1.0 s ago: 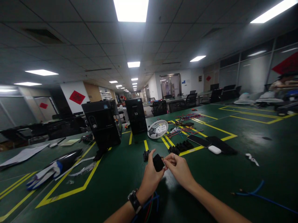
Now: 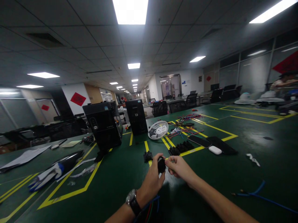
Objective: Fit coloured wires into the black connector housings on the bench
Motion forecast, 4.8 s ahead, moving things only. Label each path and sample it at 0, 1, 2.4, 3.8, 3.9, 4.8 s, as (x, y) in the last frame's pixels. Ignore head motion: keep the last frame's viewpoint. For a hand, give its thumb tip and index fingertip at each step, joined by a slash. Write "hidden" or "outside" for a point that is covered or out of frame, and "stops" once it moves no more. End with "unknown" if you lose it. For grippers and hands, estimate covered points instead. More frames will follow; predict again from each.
black connector housing: (162, 165) (142, 141) (157, 150) stops
black connector housing: (174, 152) (174, 152) (175, 151) (162, 166) (162, 166) (162, 173)
blue wire: (257, 191) (257, 191) hidden (171, 171) stops
yellow-green wire: (168, 163) (149, 187) (160, 194) stops
left hand: (164, 174)/(162, 156) (140, 136)/(140, 132) (179, 158)/(176, 148) (168, 173)/(165, 157) (167, 173)/(164, 157) (157, 164)/(164, 162)
right hand: (163, 159)/(168, 165) (152, 187)/(154, 196) (229, 181)/(225, 182) (168, 167)/(168, 169) (168, 166)/(168, 169) (166, 171)/(172, 173)

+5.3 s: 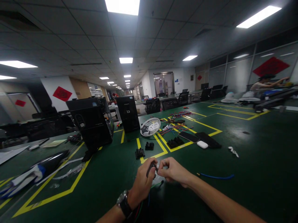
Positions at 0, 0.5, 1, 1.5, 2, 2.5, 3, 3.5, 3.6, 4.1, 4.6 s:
black connector housing: (152, 168) (152, 166) (138, 151) (148, 155) (158, 142) (156, 148) (155, 148) stops
black connector housing: (172, 144) (172, 144) (172, 144) (172, 144) (172, 144) (172, 144) (165, 141) (134, 160) (136, 160) (137, 164) (140, 163)
blue wire: (161, 170) (162, 166) (159, 165) (147, 187) stops
long blue wire: (217, 177) (217, 177) (217, 177) (217, 177) (217, 177) (217, 177) (217, 177) (193, 176) (188, 176) (165, 175) (152, 174)
left hand: (155, 165)/(159, 164) (149, 156)/(155, 158) (128, 144)/(136, 143) (146, 142)/(152, 146) (154, 145)/(151, 142) (147, 152)/(148, 139) (157, 139)/(158, 138) (133, 152)/(139, 151) (133, 154)/(140, 153) (135, 153)/(143, 152) (137, 156)/(145, 153)
right hand: (156, 172)/(161, 172) (155, 163)/(159, 171) (155, 166)/(154, 171) (150, 161)/(141, 148) (161, 145)/(155, 141) (157, 148)/(154, 139) (162, 145)/(162, 140) (193, 171)/(188, 164) (199, 174)/(194, 171) (152, 159)/(151, 157) (144, 162)/(145, 155)

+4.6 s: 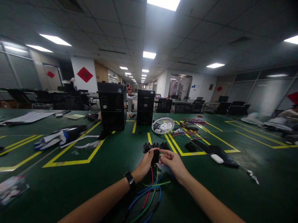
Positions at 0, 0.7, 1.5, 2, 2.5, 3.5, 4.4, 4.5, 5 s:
black connector housing: (156, 157) (158, 158) (153, 153) (150, 146) (178, 144) (173, 147) stops
black connector housing: (190, 147) (190, 147) (190, 147) (190, 147) (190, 147) (190, 147) (195, 161) (192, 160) (158, 161)
red wire: (149, 193) (149, 193) (149, 193) (149, 193) (153, 178) hidden (194, 200) (189, 199) (185, 184)
green wire with yellow end: (153, 197) (153, 197) (153, 197) (153, 197) (152, 202) hidden (232, 182) stops
long blue wire: (169, 172) (177, 181) (169, 171) (146, 178) (157, 185) (226, 187) (234, 194) stops
yellow-green wire: (159, 185) (159, 185) (159, 185) (159, 185) (160, 184) hidden (225, 188) stops
left hand: (152, 149)/(159, 149) (157, 154)/(161, 150) (147, 145)/(155, 144) (145, 137)/(148, 138) (153, 191)/(156, 166) (229, 187)/(225, 174) (196, 166)/(199, 158) (192, 166)/(196, 155) (158, 168)/(158, 151)
right hand: (160, 157)/(160, 151) (161, 157)/(163, 156) (159, 151)/(161, 164) (152, 165)/(152, 150) (178, 149)/(173, 141) (227, 171)/(217, 162) (200, 206)/(195, 199) (195, 201)/(191, 200) (167, 168)/(165, 171)

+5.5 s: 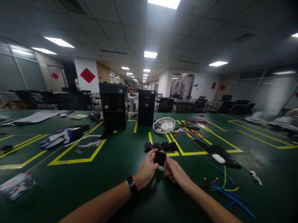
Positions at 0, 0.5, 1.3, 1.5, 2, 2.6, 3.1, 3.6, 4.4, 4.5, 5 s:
black connector housing: (148, 147) (148, 147) (148, 147) (148, 147) (148, 147) (148, 147) (148, 147) (148, 147) (150, 147) (149, 151) (157, 165)
black connector housing: (160, 159) (161, 161) (162, 164) (163, 164) (159, 161) (166, 155) (184, 146) stops
red wire: (196, 185) (197, 185) (195, 187) (187, 183) (179, 178) (165, 197) (179, 194) (143, 203) (109, 193) stops
green wire with yellow end: (225, 178) (225, 178) (225, 178) (225, 178) (225, 178) (225, 178) (225, 178) (212, 179) (191, 180) (195, 184) (198, 187)
left hand: (160, 167)/(159, 150) (166, 174)/(164, 154) (169, 175)/(168, 156) (166, 167)/(168, 156) (153, 147)/(160, 151) (162, 142)/(166, 147) (167, 199)/(171, 195) (129, 200)/(128, 205) (154, 153)/(152, 146) (155, 156)/(151, 147) (164, 171)/(160, 160)
right hand: (166, 156)/(166, 166) (166, 159)/(165, 163) (168, 161)/(169, 168) (166, 162)/(167, 170) (166, 163)/(172, 173) (167, 164)/(165, 148) (184, 149)/(183, 143) (197, 194)/(194, 189) (170, 158)/(170, 160) (169, 159)/(169, 161) (162, 164)/(165, 171)

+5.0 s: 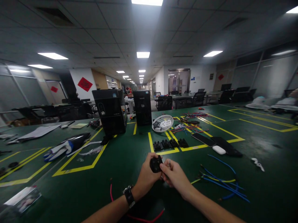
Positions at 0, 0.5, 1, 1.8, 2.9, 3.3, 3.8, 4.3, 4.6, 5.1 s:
black connector housing: (156, 164) (155, 164) (156, 164) (156, 164) (158, 162) (157, 172) (151, 167) (150, 157) (134, 135) (141, 145)
green wire with yellow end: (192, 182) (190, 183) (190, 183) (190, 179) (197, 179) (191, 181) (178, 174) (174, 161) (168, 188) (151, 199)
left hand: (163, 170)/(158, 159) (162, 167)/(157, 158) (163, 167)/(159, 155) (162, 166)/(158, 153) (161, 169)/(158, 152) (154, 160)/(159, 155) (146, 153)/(151, 152) (149, 146)/(145, 139) (131, 132)/(129, 127) (138, 138)/(137, 134)
right hand: (159, 163)/(164, 169) (160, 163)/(164, 171) (161, 162)/(164, 170) (161, 162)/(163, 170) (163, 160)/(167, 167) (159, 163)/(163, 169) (162, 166)/(162, 172) (163, 159)/(161, 163) (156, 183)/(153, 186) (168, 182)/(161, 180)

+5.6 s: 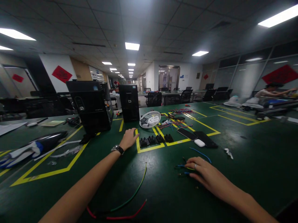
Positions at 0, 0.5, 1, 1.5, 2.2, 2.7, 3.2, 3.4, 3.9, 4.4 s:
black connector housing: (144, 142) (145, 140) (137, 142) (134, 149) (138, 154) (135, 151) (138, 155) (137, 155) (136, 157) (135, 160)
blue wire: (201, 154) (201, 154) (195, 155) (206, 156) (208, 161) (173, 164) (171, 162) (170, 162) (168, 163) (166, 162)
left hand: (138, 135)/(137, 131) (149, 142)/(146, 141) (144, 142)/(140, 136) (136, 151)/(135, 140) (140, 155)/(138, 143) (133, 146)/(135, 143) (136, 149)/(140, 146) (136, 151)/(141, 146) (139, 160)/(142, 147) (135, 154)/(141, 149)
right hand: (192, 172)/(185, 167) (197, 166)/(195, 167) (195, 155)/(194, 156) (216, 160)/(212, 160) (220, 161)/(215, 161) (165, 144)/(167, 144) (144, 153)/(149, 156) (143, 152)/(148, 157) (142, 156)/(149, 162) (140, 160)/(146, 170)

